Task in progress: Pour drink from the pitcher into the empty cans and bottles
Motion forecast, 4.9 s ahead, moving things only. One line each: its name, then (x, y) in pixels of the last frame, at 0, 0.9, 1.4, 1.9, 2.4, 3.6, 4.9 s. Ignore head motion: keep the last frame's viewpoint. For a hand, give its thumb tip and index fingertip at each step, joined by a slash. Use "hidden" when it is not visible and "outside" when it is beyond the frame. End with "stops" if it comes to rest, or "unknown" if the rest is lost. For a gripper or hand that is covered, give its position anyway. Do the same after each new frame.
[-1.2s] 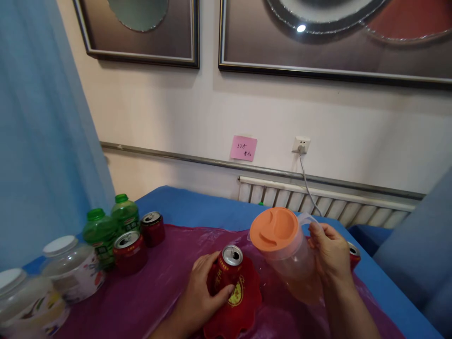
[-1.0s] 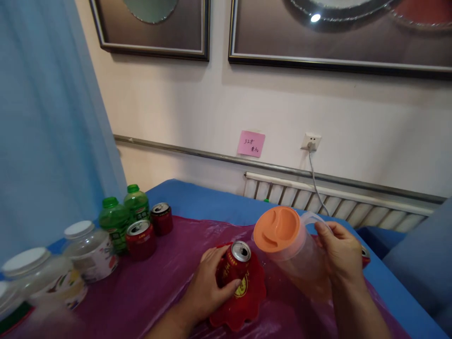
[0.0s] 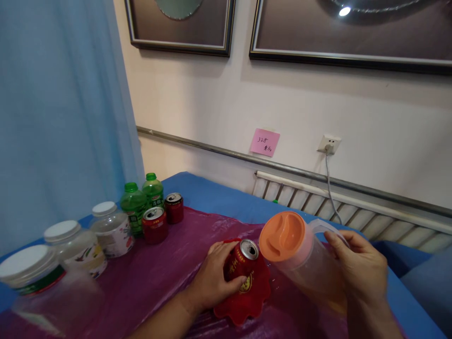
left hand: (241, 280)/(243, 245) (243, 286)/(245, 248) stops
right hand: (323, 231)/(330, 237) (320, 239)/(328, 240) (319, 239)/(326, 240) (318, 239)/(327, 241) (319, 240)/(327, 241) (320, 241)/(328, 241) (322, 243)/(329, 241)

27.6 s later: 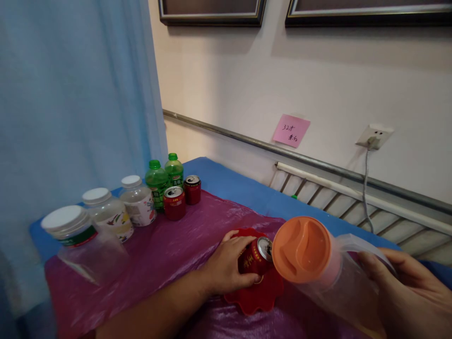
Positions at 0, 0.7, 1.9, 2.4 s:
clear pitcher with orange lid: (332, 276) (321, 261) (328, 257) (343, 270)
red can with gold lettering: (257, 257) (250, 244) (252, 239) (252, 240)
left hand: (257, 284)/(262, 243) (249, 259)/(249, 225) (253, 252)/(249, 224) (253, 252)/(251, 224)
right hand: (358, 256)/(365, 252) (355, 235)/(348, 238) (377, 233)/(367, 226) (331, 300)/(330, 290)

